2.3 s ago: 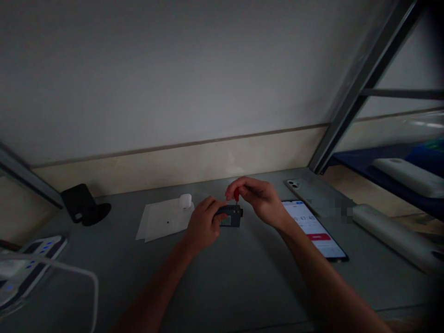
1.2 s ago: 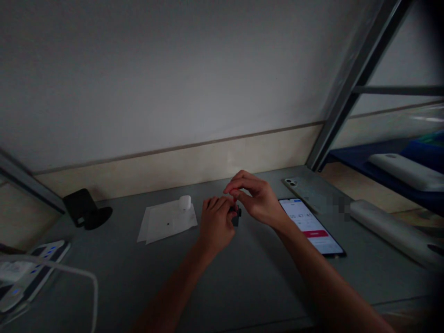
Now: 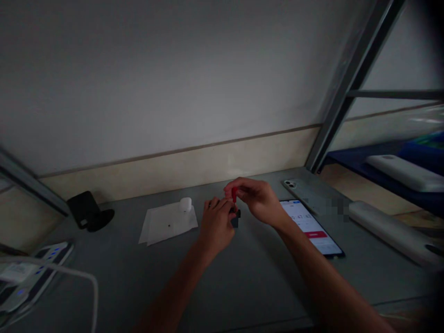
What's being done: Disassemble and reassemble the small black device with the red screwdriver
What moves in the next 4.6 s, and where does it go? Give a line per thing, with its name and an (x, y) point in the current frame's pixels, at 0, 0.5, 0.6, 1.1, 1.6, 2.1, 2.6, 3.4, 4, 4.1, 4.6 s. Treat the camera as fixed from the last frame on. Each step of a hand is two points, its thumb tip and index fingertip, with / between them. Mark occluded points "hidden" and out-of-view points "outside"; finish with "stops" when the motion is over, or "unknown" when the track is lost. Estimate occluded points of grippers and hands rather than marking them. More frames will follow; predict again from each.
small black device: (230, 218) (229, 217) (228, 218) (220, 218) (222, 218) (228, 214) (232, 215) (235, 222) (236, 224) (237, 225) (231, 225)
red screwdriver: (234, 198) (243, 190) (245, 188) (244, 190) (238, 189) (239, 199) (231, 194) (224, 198) (224, 198) (224, 201) (230, 194)
left hand: (230, 215)/(235, 213) (234, 213)/(237, 214) (233, 211)/(236, 212) (173, 218)/(170, 224) (218, 216)/(219, 207) (225, 229)/(220, 202) (221, 214)/(225, 212) (227, 219)/(229, 214) (235, 227)/(233, 217) (234, 227)/(233, 219) (224, 222)/(221, 212)
right hand: (234, 192)/(225, 194) (246, 179)/(245, 176) (248, 176)/(248, 174) (247, 178)/(246, 176) (235, 195)/(230, 189) (234, 205)/(229, 203) (233, 184)/(230, 181) (225, 192)/(221, 191) (225, 194)/(219, 193) (226, 193)/(219, 194) (237, 185)/(232, 187)

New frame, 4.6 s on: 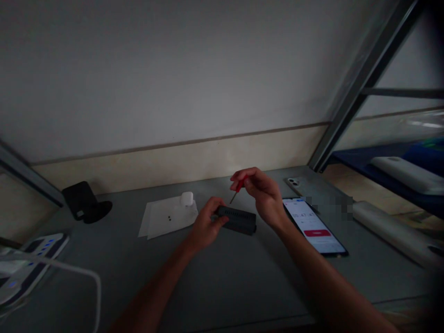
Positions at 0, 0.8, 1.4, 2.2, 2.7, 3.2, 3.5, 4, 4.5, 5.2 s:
red screwdriver: (238, 189) (249, 188) (246, 191) (246, 195) (244, 193) (247, 192) (251, 194) (251, 190) (251, 189) (251, 209)
left hand: (228, 218)/(225, 207) (223, 214)/(220, 206) (226, 215)/(227, 204) (229, 219)/(228, 210) (229, 219)/(228, 210) (234, 218)/(234, 203) (241, 212)/(245, 213) (242, 210)/(236, 215) (243, 209)/(240, 215) (243, 208)/(241, 214)
right hand: (247, 179)/(241, 181) (247, 180)/(245, 182) (241, 189)/(238, 188) (245, 187)/(238, 189) (245, 187)/(239, 185) (244, 186)/(237, 183) (245, 185)/(238, 183) (246, 185)/(240, 184) (248, 182)/(239, 181) (243, 186)/(237, 184)

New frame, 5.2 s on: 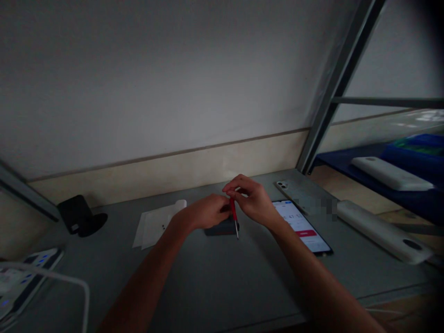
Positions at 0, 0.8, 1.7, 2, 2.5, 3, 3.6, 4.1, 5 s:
small black device: (222, 227) (221, 225) (237, 226) stops
red screwdriver: (234, 215) (246, 256) (256, 204) (253, 205) (253, 205) (245, 206) (245, 202) (249, 203) (249, 201)
left hand: (232, 213)/(230, 219) (227, 215)/(231, 217) (241, 229)/(247, 223) (242, 224)/(248, 224) stops
right hand: (229, 192)/(224, 191) (241, 210)/(247, 210) (264, 192)/(261, 190) (259, 193)/(258, 191) (260, 194)/(258, 191) (251, 194)/(245, 193) (248, 196)/(243, 193) (251, 195)/(242, 196) (249, 197)/(246, 191)

